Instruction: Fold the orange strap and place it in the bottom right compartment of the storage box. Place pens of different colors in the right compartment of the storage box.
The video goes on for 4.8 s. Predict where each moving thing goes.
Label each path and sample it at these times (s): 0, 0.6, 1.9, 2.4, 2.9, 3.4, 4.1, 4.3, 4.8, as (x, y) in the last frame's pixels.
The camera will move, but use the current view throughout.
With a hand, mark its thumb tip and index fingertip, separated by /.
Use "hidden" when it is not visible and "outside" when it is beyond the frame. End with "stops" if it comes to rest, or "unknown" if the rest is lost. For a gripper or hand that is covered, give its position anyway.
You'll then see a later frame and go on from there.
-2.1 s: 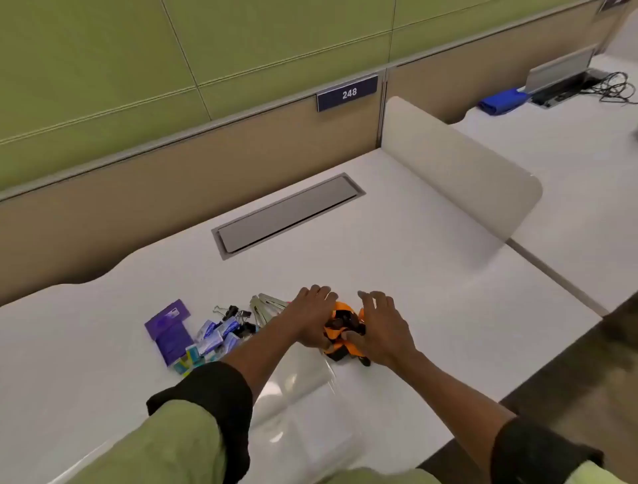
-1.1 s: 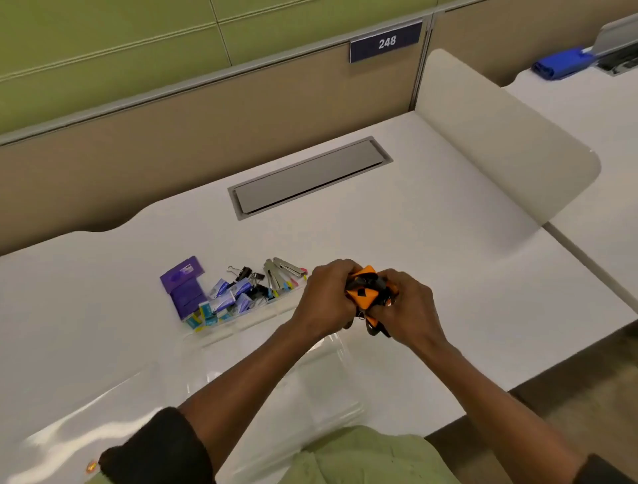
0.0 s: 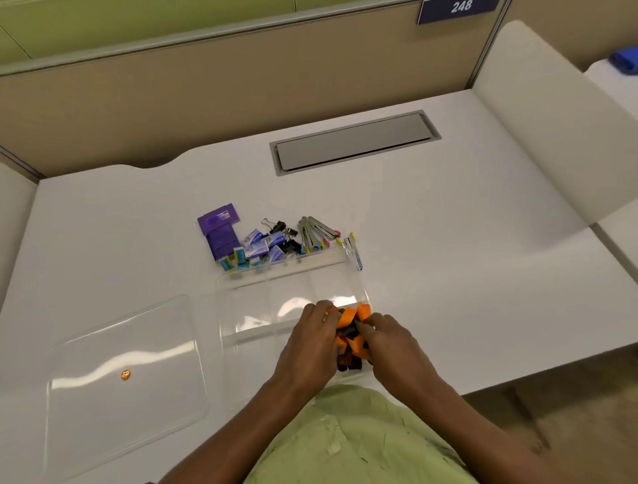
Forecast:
pink-tipped stapler: (325, 228) (325, 228) (321, 225) (327, 208) (331, 294) (321, 293) stops
blue-tipped stapler: (316, 234) (316, 234) (312, 231) (305, 225) (286, 305) (293, 309) (348, 272) (344, 276) (323, 274)
left hand: (339, 342)/(347, 317) (332, 338)/(343, 330) (317, 224)/(297, 222) (302, 208)/(298, 220) (285, 285)/(283, 296) (291, 287)/(285, 300) (236, 288)/(216, 293) (236, 305)/(219, 315) (225, 320)/(222, 330)
right hand: (371, 349)/(355, 330) (375, 349)/(355, 325) (320, 233)/(334, 225) (328, 216)/(333, 207) (328, 291)/(321, 270) (329, 280)/(322, 261) (345, 277)/(351, 269) (341, 277)/(348, 271) (321, 272)/(328, 267)

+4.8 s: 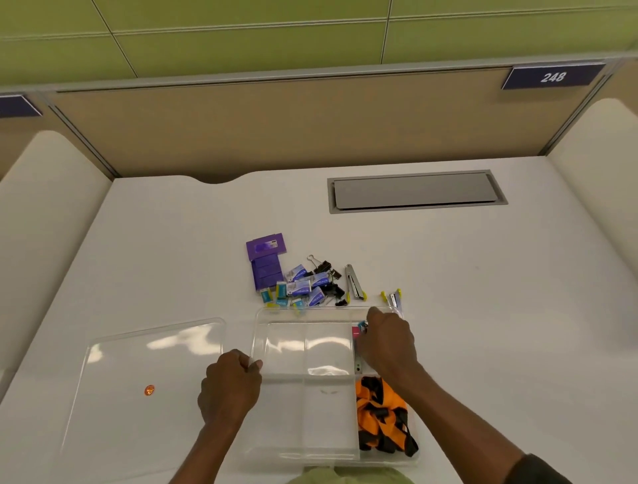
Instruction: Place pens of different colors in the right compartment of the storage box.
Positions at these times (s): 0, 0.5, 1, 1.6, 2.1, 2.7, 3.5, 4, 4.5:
blue-tipped stapler: (363, 329) (366, 347) (362, 344) stops
yellow-tipped stapler: (393, 301) (393, 301) (398, 308) (409, 296) (370, 341) stops
yellow-tipped stapler: (354, 283) (354, 283) (354, 283) (354, 283) (354, 283) (354, 283) (374, 262) (396, 323) (374, 339)
right hand: (363, 329)/(371, 325) (359, 349)/(368, 324) (398, 293)/(410, 286) (409, 282)/(421, 275) (361, 341)/(366, 323) (379, 328)/(378, 313) (367, 265)/(382, 263) (399, 321)/(404, 305) (364, 348)/(369, 334)

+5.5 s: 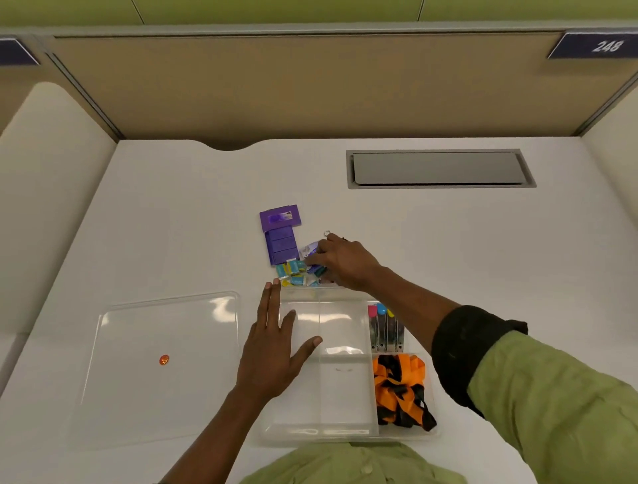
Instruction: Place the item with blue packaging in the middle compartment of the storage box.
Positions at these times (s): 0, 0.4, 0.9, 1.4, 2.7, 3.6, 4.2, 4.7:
blue and white eraser: (318, 269) (329, 261) (336, 254) (340, 334) (353, 342) (335, 344) stops
blue and white eraser: (327, 259) (331, 257) (338, 251) (346, 327) (331, 327) (331, 327) (330, 335) (330, 333)
left hand: (319, 331)/(297, 304) (314, 328)/(300, 317) stops
right hand: (320, 280)/(309, 260) (324, 269)/(321, 251) (327, 260)/(329, 249) (336, 334)/(338, 323) (360, 325)/(344, 301) (341, 344)/(333, 327) (331, 342)/(327, 319) (343, 261)/(337, 238)

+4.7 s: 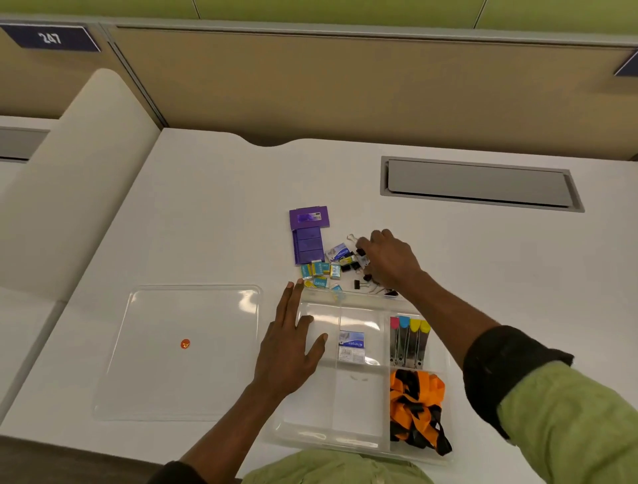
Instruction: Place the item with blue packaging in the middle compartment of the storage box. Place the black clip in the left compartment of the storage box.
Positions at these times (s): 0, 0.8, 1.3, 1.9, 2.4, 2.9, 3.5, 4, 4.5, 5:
blue and white eraser: (365, 260) (352, 322) stops
blue and white eraser: (338, 252) (338, 252) (338, 252) (331, 250) (332, 252) (352, 285) (355, 308) stops
left hand: (327, 330)/(316, 321) (328, 332)/(317, 312) (330, 332)/(318, 319) (328, 330)/(319, 308) (329, 331)/(319, 302) (327, 332)/(318, 315) (329, 332)/(318, 322) (329, 332)/(319, 321) (329, 333)/(319, 320) (333, 318)/(317, 307)
right hand: (369, 268)/(365, 244) (351, 334)/(353, 309) (352, 344)/(346, 316) (341, 253)/(330, 239) (335, 259)/(329, 245) (348, 295)/(349, 274) (356, 356)/(356, 311) (363, 350)/(363, 319) (353, 352)/(363, 321) (377, 284)/(394, 261)

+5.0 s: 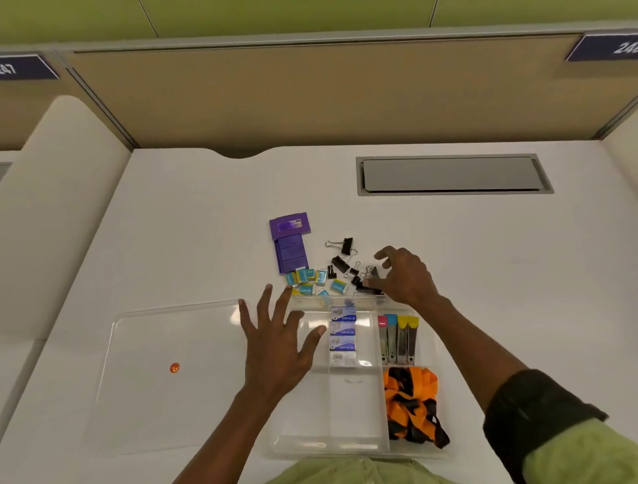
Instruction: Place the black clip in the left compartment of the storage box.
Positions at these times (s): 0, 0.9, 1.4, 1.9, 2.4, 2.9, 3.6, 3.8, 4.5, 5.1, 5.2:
pair of large black binder clips: (344, 254) (354, 260) (352, 247) (310, 303) (305, 350) stops
pair of large black binder clips: (367, 285) (384, 266) (374, 270) (378, 267) (377, 265) (305, 332) (294, 325) stops
small black binder clips: hidden hidden hidden (360, 271) (360, 271) (360, 271) (351, 271) (356, 270) (369, 263) (304, 319) (308, 327)
left hand: (320, 324)/(304, 315) (346, 275)/(355, 249) (348, 260)/(351, 249) (312, 314)/(312, 301) (288, 333)/(284, 327) (275, 334)/(274, 342) (274, 338)/(275, 356) (274, 338)/(273, 359) (275, 338)/(272, 366) (273, 336)/(270, 367) (267, 337)/(269, 366)
right hand: (361, 285)/(376, 260) (377, 285)/(388, 256) (365, 291)/(370, 266) (376, 282)/(372, 271) (376, 278)/(372, 269) (303, 346)/(295, 327) (349, 278)/(348, 264) (355, 277)/(353, 271) (368, 277)/(364, 271) (308, 322)/(304, 315) (298, 331)/(295, 328)

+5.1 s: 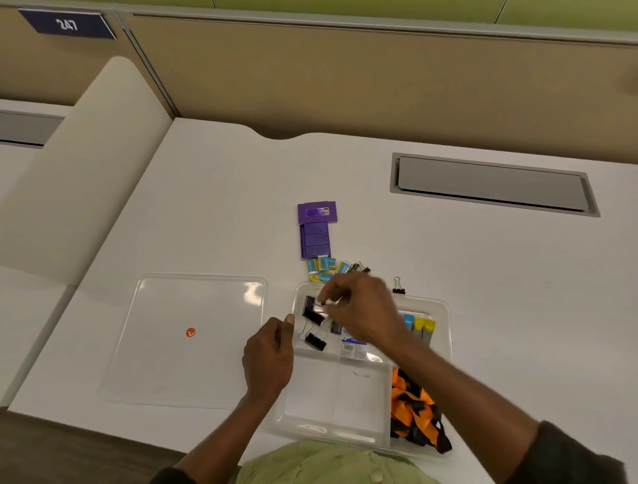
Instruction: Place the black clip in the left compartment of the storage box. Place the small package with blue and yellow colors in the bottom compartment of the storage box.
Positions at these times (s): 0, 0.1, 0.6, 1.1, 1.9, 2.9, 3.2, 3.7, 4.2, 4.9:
small black binder clips: (323, 305) (325, 314) (326, 328) stops
small black binder clip: (354, 267) (354, 267) (353, 269) (359, 265) (331, 294) hidden hidden hidden hidden hidden
small black binder clip: (399, 289) (399, 289) (399, 289) (399, 289) (399, 289) (392, 287) (390, 287) (362, 274) (334, 341) (334, 341)
right hand: (327, 309)/(324, 301) (316, 316)/(313, 312) (345, 278)/(355, 257) (351, 275)/(356, 262) (330, 303)/(321, 297) (362, 288)/(378, 271) (381, 285)/(395, 274) (354, 287)/(357, 272) (356, 282)/(349, 264) (345, 290)/(352, 268)

